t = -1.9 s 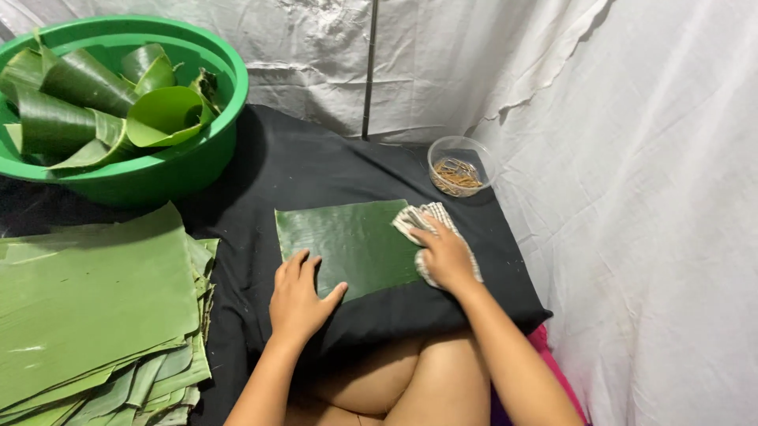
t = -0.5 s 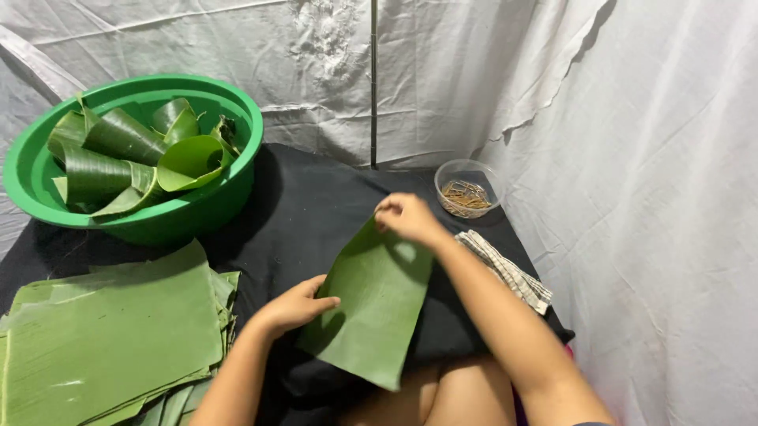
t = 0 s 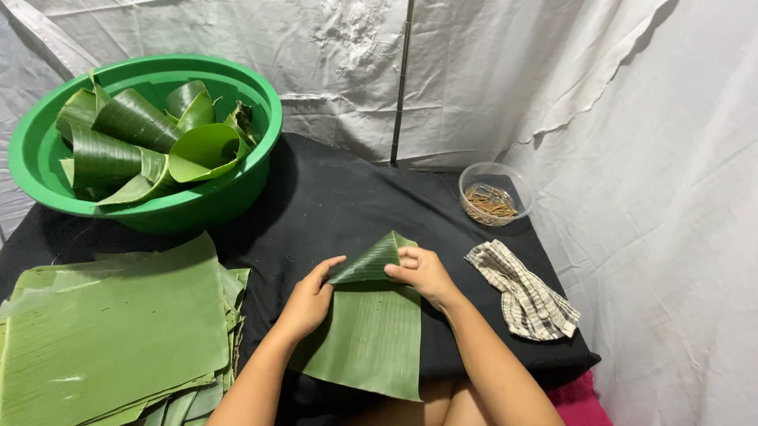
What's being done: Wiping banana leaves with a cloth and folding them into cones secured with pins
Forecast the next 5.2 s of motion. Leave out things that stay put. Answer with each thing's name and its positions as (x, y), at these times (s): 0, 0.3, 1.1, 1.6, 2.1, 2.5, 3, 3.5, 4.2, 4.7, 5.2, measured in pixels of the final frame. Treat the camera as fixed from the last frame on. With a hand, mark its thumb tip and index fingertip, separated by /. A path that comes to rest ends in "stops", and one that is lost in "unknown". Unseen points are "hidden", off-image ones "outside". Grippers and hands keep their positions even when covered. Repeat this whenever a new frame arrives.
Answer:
dark glossy banana leaf: (365, 319) (365, 321) (373, 316) (370, 303) (364, 297) (348, 307) (331, 269) (314, 257) (364, 276) (397, 228) (431, 184)
left hand: (327, 289)/(345, 256) (345, 294)/(353, 267) (363, 311)/(362, 272) (354, 295)/(351, 267) (357, 293)/(360, 277) (351, 277)/(357, 264) (327, 254)/(291, 240) (295, 261)/(261, 248) (365, 279)/(351, 264) (426, 271)/(438, 265) (431, 208)/(451, 215)
right hand: (384, 271)/(385, 257) (387, 287)/(393, 283) (381, 288)/(378, 273) (390, 271)/(387, 260) (394, 284)/(392, 266) (387, 291)/(392, 285) (362, 296)/(362, 286) (339, 300)/(341, 283) (404, 302)/(404, 290) (436, 282)/(435, 271) (495, 240)/(491, 231)

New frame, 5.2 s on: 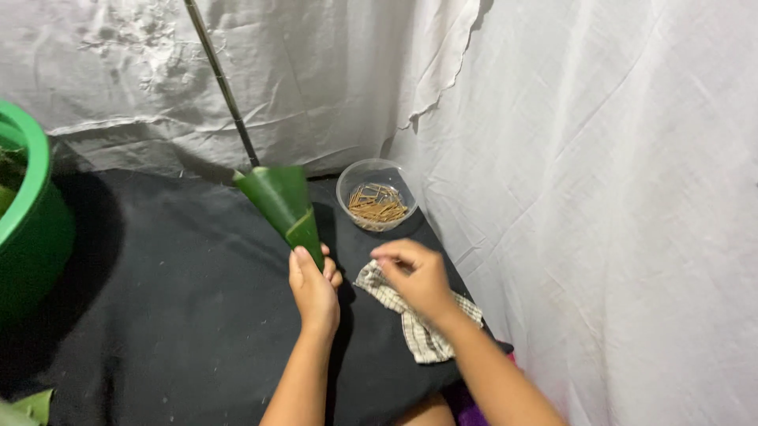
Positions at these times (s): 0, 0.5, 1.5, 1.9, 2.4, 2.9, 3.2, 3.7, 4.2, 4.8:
dark glossy banana leaf: (288, 213) (301, 203) (308, 205) (304, 198) (301, 197) (304, 198) (301, 195) stops
thin wooden pin: hidden hidden hidden hidden (338, 216) (336, 218) (342, 216) (336, 223) (330, 230) (338, 215)
left hand: (294, 243)/(323, 243) (306, 236)/(334, 233) (314, 235)/(334, 228) (326, 233)/(331, 223) (323, 230)/(328, 219) (326, 230)/(332, 220) (324, 230)/(327, 218) stops
right hand: (377, 261)/(369, 253) (380, 190)/(377, 189) (382, 192)/(373, 183) (342, 220)/(340, 211) (342, 210)/(345, 201) (342, 215)/(344, 206) (345, 211)/(359, 188) (335, 226)/(336, 225) (333, 223)/(333, 217) (346, 210)/(362, 209)

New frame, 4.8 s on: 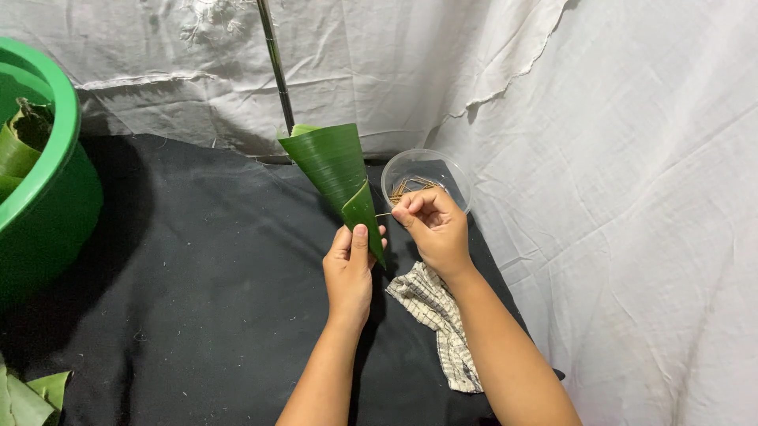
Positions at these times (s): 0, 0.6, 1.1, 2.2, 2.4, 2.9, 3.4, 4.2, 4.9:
dark glossy banana leaf: (339, 183) (352, 185) (356, 179) (358, 179) (361, 179) (355, 178) (358, 179) (362, 181) (352, 177)
left hand: (361, 228)/(364, 215) (372, 230)/(378, 219) (366, 225)/(366, 208) (370, 229)/(378, 213) (373, 229)/(381, 214) (364, 227)/(370, 213) (365, 229)/(374, 215) (366, 230)/(377, 215) (358, 237)/(331, 215)
right hand: (393, 208)/(411, 210) (391, 212)/(415, 216) (396, 204)/(423, 206) (395, 202)/(423, 212) (397, 203)/(427, 214) (393, 207)/(428, 227) (390, 213)/(421, 243) (392, 208)/(423, 222) (384, 213)/(415, 233)

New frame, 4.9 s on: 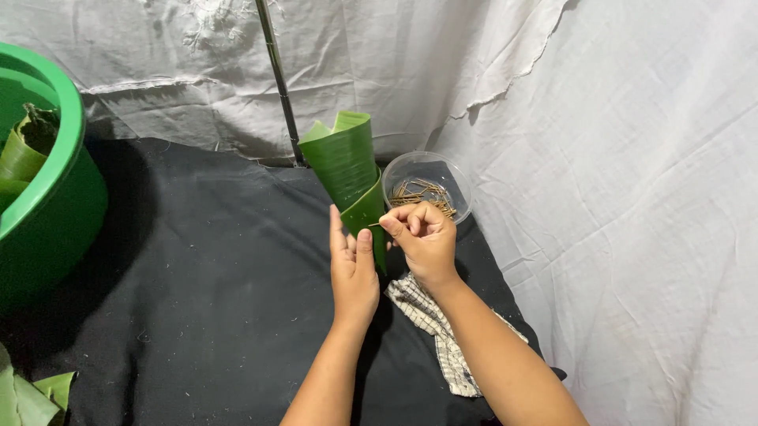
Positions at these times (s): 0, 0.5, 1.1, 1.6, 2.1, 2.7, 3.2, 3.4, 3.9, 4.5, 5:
dark glossy banana leaf: (352, 180) (366, 178) (361, 191) (364, 191) (331, 202) (306, 225) (299, 233) (297, 230) (307, 227) (314, 220) (348, 244)
thin wooden pin: (374, 225) (377, 222) (386, 219) (374, 220) (362, 220) (348, 232) (349, 238) (350, 232) hidden hidden (384, 189)
left hand: (358, 240)/(332, 217) (363, 228)/(365, 212) (371, 233)/(371, 221) (373, 235)/(371, 221) (368, 230)/(358, 220) (315, 228)/(319, 211) (289, 228)/(291, 221) (292, 227)/(290, 219) (306, 225)/(300, 214) (304, 224)/(299, 213) (239, 253)/(323, 204)
right hand: (383, 215)/(414, 236) (384, 215)/(415, 231) (392, 206)/(417, 219) (380, 217)/(410, 229) (373, 231)/(382, 205) (363, 251)/(360, 225) (366, 248)/(363, 226) (373, 234)/(370, 218) (375, 238)/(374, 218) (377, 235)/(383, 195) (400, 209)/(401, 194)

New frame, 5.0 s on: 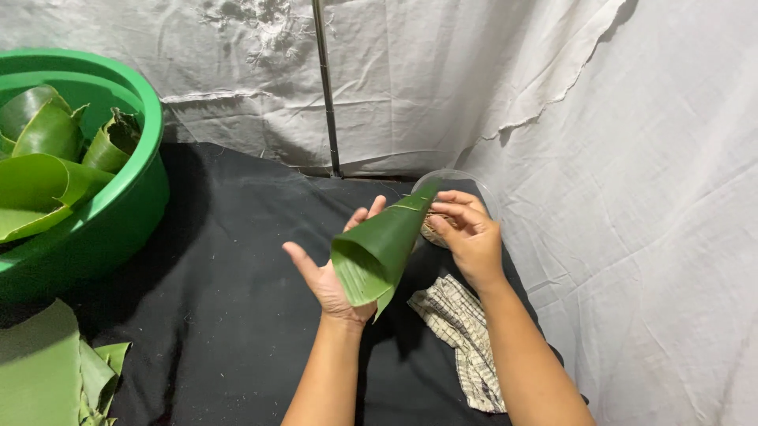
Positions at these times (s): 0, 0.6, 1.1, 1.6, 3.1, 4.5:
dark glossy banana leaf: (381, 246) (389, 224) (367, 233) (370, 240) (362, 243) (391, 202)
thin wooden pin: (418, 198) (372, 191) (326, 220) hidden (320, 221) hidden
left hand: (285, 245)/(362, 207) (386, 238)/(366, 214) (385, 235)/(357, 218) (380, 227)/(357, 220) (356, 229)/(354, 217) (342, 231)/(386, 241)
right hand: (432, 218)/(434, 204) (392, 264)/(392, 222) (387, 261)/(399, 221) (403, 248)/(414, 204) (375, 290)/(366, 260) (437, 228)/(407, 204)

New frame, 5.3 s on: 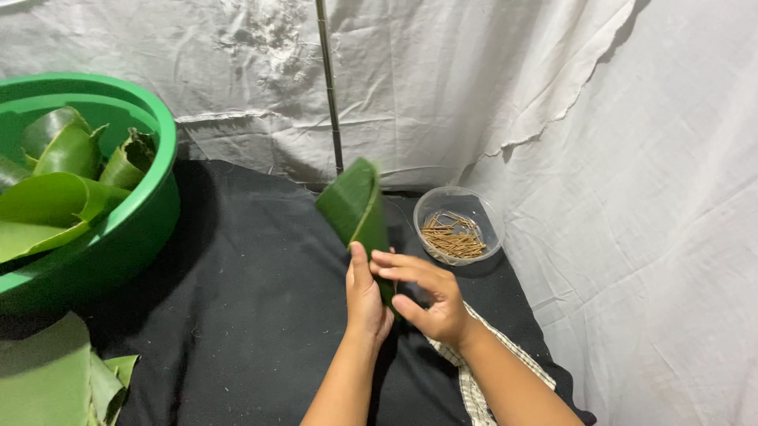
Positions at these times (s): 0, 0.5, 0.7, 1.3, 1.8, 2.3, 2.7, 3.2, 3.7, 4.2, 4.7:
dark glossy banana leaf: (361, 225) (335, 231) (345, 245) (317, 296) (8, 219) outside stops
checkered cloth: (477, 370) (477, 370) (477, 370) (477, 370) (477, 370) (477, 370) (477, 370) (477, 370) (477, 370) (467, 355) (252, 406)
pale green banana leaf: (41, 375) (41, 375) (41, 375) (41, 375) (41, 375) (41, 375) (41, 375) (35, 418) (250, 383) (337, 380) (350, 384)
left hand: (355, 249)/(380, 243) (299, 258)/(342, 227) (263, 270)/(332, 223) (253, 301)/(293, 271) outside outside outside outside outside outside outside
right hand: (389, 302)/(378, 272) (397, 267)/(392, 259) (412, 258)/(406, 260) (369, 310)/(350, 254) (72, 177)/(49, 142) (11, 147)/(14, 119) (53, 409)/(41, 394) outside/(70, 422) (328, 399)/(311, 370) (455, 368)/(449, 330) (229, 413)/(220, 379)

